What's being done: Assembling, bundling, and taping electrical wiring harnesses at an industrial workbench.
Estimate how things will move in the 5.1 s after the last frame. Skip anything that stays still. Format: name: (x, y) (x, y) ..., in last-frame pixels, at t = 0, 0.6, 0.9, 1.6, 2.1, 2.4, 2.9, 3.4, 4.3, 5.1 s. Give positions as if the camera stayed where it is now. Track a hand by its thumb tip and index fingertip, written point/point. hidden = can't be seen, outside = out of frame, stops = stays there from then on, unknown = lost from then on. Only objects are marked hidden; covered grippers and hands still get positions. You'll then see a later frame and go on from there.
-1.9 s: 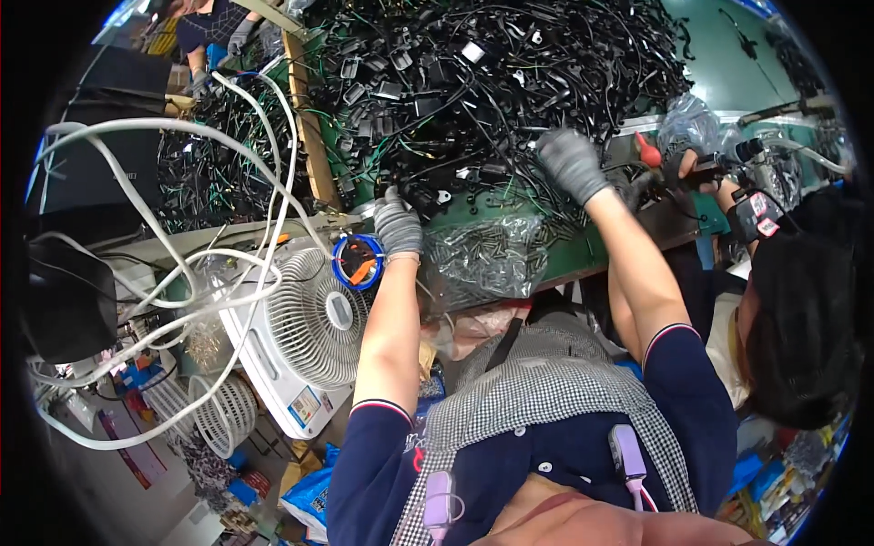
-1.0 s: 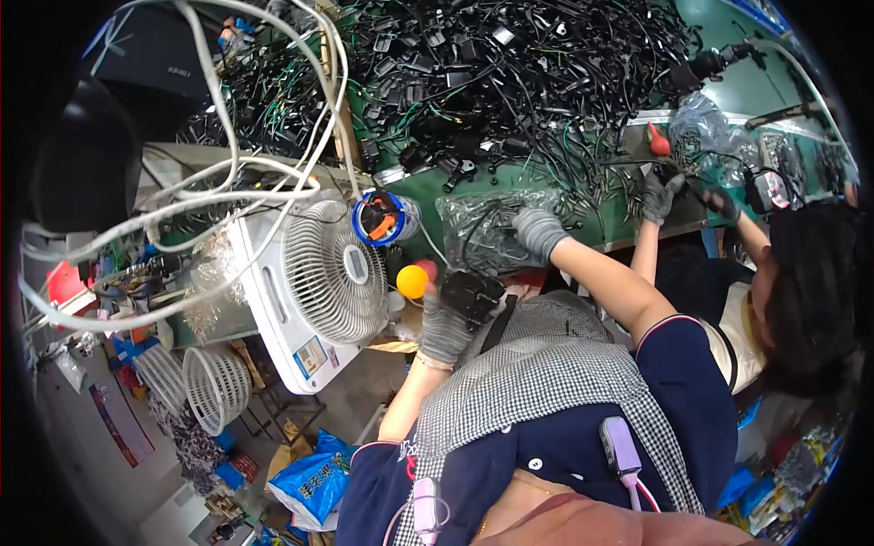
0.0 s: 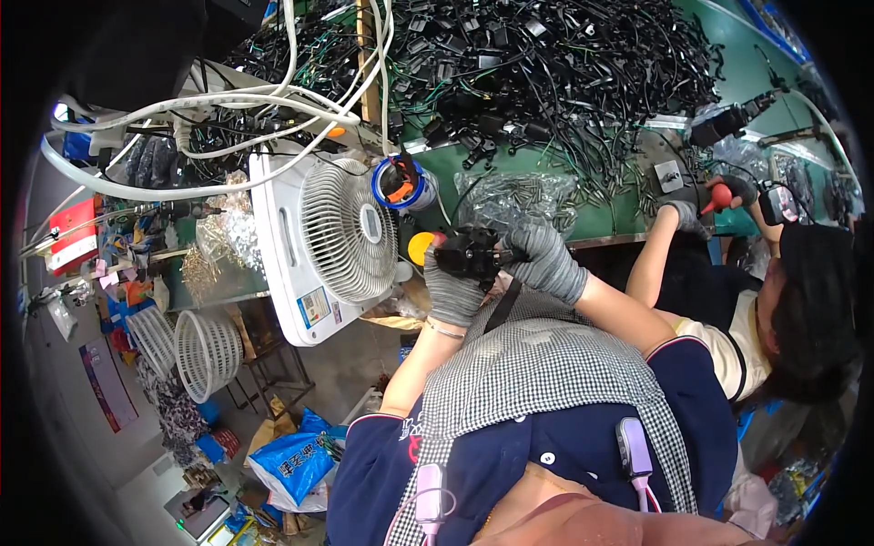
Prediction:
black switch housing with cable: (468, 254) (470, 253) (469, 257) (483, 277) (484, 266) (474, 262) (461, 260) (460, 275) (467, 247) hidden
left hand: (432, 243)/(463, 231) (433, 237)/(469, 225) (429, 240)/(468, 230) (456, 246)/(510, 258) (460, 247)/(507, 252) (453, 242)/(490, 250) (428, 249)/(476, 247) (426, 260)/(474, 252) (432, 214)/(488, 234) (467, 146)/(456, 148)
right hand: (508, 257)/(503, 243) (514, 259)/(508, 238) (518, 252)/(522, 231) (522, 271)/(519, 248) (574, 210)/(580, 207) (572, 214)/(578, 209) (512, 226)/(508, 211) (489, 276)/(499, 265) (506, 272)/(488, 249) (638, 103)/(645, 105)

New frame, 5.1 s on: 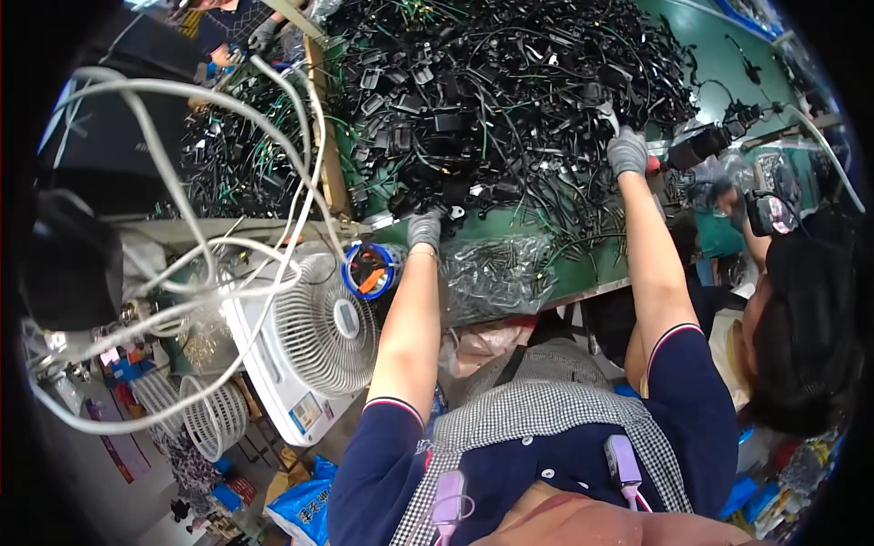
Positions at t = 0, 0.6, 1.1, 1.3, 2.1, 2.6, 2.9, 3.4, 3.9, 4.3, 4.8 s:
black switch housing with cable: (426, 199) (446, 223) (455, 329) (444, 333) (433, 337) (418, 338) (420, 331) (437, 333) (427, 329) stops
small black clamp bracket: hidden (560, 180) (514, 257) (508, 258) (509, 245) (442, 235) (431, 310) (454, 314) (500, 302) (507, 249) (474, 307)
left hand: (441, 205)/(431, 206) (436, 216)/(442, 215) (423, 321)/(451, 306) (415, 319)/(445, 307) (402, 327)/(428, 314) (395, 334)/(421, 320) (396, 322)/(418, 309) (412, 320)/(433, 309) (398, 318)/(422, 309) (398, 319)/(419, 308) (398, 316)/(427, 300)
right hand: (615, 138)/(622, 138) (559, 199)/(561, 197) (510, 267)/(524, 258) (504, 272)/(512, 258) (504, 254)/(510, 242) (445, 246)/(451, 240) (452, 338)/(445, 326) (470, 339)/(465, 325) (482, 313)/(482, 293) (507, 259)/(518, 247) (467, 328)/(461, 307)

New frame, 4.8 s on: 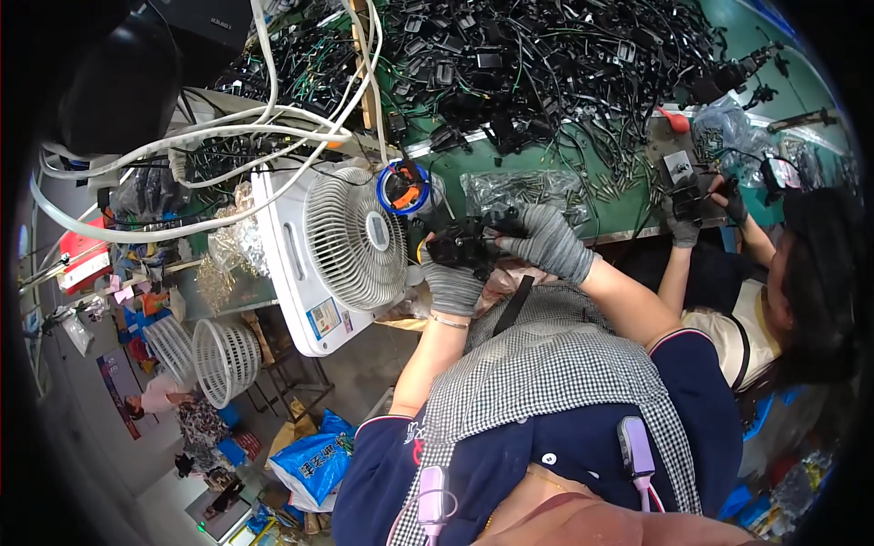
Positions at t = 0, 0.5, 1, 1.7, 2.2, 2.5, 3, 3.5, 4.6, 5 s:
black switch housing with cable: (460, 246) (464, 250) (468, 251) (475, 268) (486, 272) (486, 275) (483, 284) (488, 256) hidden hidden
left hand: (428, 236)/(458, 221) (430, 238)/(468, 221) (429, 236)/(471, 224) (449, 247)/(507, 249) (461, 254)/(505, 255) (460, 259)/(505, 252) (460, 266)/(500, 253) (463, 224)/(510, 255) (518, 124)/(508, 131) (506, 124)/(485, 139)
right hand: (499, 243)/(493, 223) (503, 245)/(499, 229) (536, 233)/(530, 214) (535, 261)/(532, 246) (594, 218)/(593, 210) (531, 259)/(531, 250) (512, 294)/(516, 279) (514, 257)/(512, 266) (666, 92)/(671, 102) (586, 127)/(588, 124)

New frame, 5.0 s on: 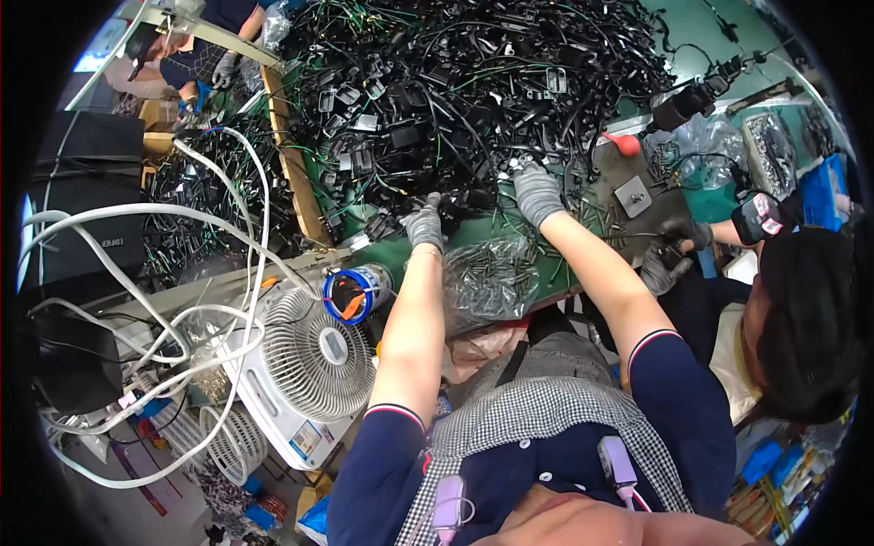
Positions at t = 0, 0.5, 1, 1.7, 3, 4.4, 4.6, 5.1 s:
black switch housing with cable: (440, 207) (435, 340) (422, 347) (425, 369) (419, 444) (321, 511) (297, 511) (261, 506)
small black clamp bracket: hidden (492, 253) (469, 318) (469, 355) hidden hidden hidden hidden
left hand: (437, 196)/(422, 213) (402, 350)/(435, 318) (391, 336)/(423, 316) (386, 352)/(420, 333) (387, 438)/(416, 425) (324, 520)/(317, 507) (297, 518)/(294, 502) (262, 510)/(261, 497)
right hand: (521, 177)/(524, 171) (494, 257)/(495, 249) (461, 339)/(464, 324) (461, 370)/(467, 356) (464, 389)/(467, 377) (326, 512)/(315, 500) (296, 511)/(288, 501) (259, 508)/(252, 499)

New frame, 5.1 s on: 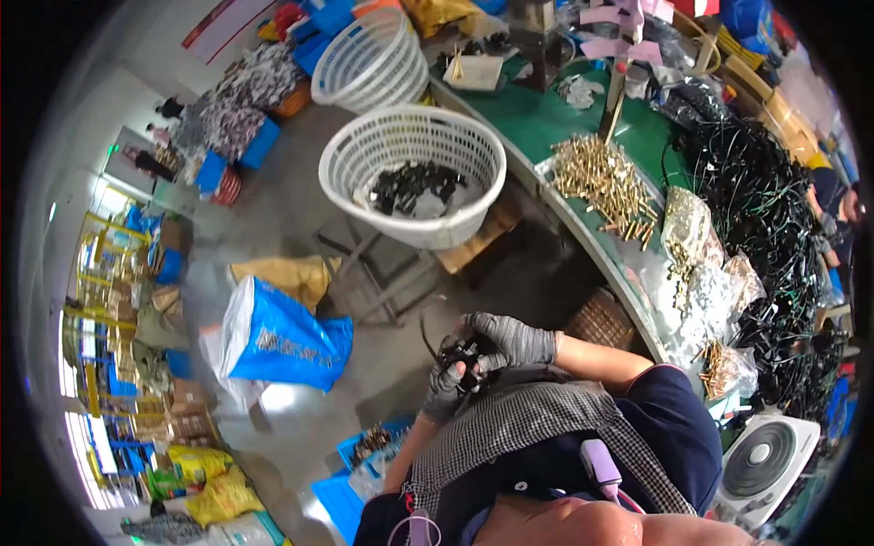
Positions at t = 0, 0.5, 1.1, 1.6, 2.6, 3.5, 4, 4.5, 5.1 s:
black switch housing with cable: (463, 359) (431, 234) (452, 132) (446, 132) (461, 103) (464, 111) (459, 116) (436, 113) (443, 105)
left hand: (457, 368)/(467, 342) (419, 224)/(435, 215) (442, 126)/(451, 129) (449, 117)/(453, 123) (467, 88)/(470, 94) (466, 99)/(468, 105) (459, 108)/(456, 120) (450, 112)/(436, 107) (457, 111)/(447, 101)
right hand: (477, 372)/(459, 322) (490, 209)/(493, 196) (568, 34)/(567, 32) (593, 32)/(600, 35) (581, 28)/(582, 28) (594, 44)/(597, 45) (615, 40)/(626, 45) (511, 42)/(511, 41) (474, 100)/(463, 97)

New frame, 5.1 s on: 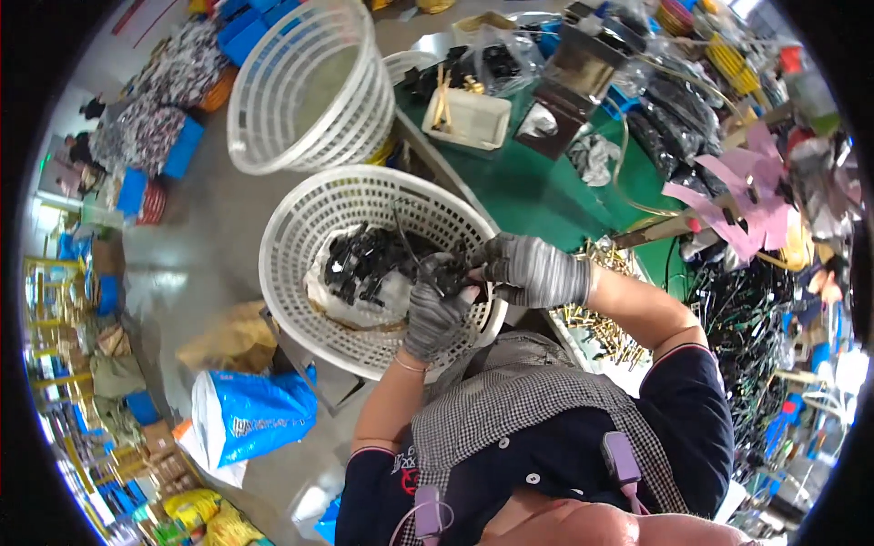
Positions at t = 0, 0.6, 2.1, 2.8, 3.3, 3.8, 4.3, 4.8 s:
black switch housing with cable: (455, 273) (436, 282) (471, 259) (518, 275) (563, 255) (575, 260) (581, 277) (566, 267)
left hand: (478, 291)/(459, 260) (452, 286)/(428, 263) (500, 270)/(474, 235) (526, 282)/(521, 251) (569, 270)/(572, 241) (579, 275)/(587, 248) (572, 295)/(583, 269) (567, 288)/(572, 251)
right hand: (507, 277)/(489, 268) (577, 112)/(586, 122) (504, 261)/(497, 242) (548, 290)/(541, 281) (563, 314)/(575, 281) (570, 309)/(589, 273) (598, 300)/(621, 272) (588, 302)/(596, 264)

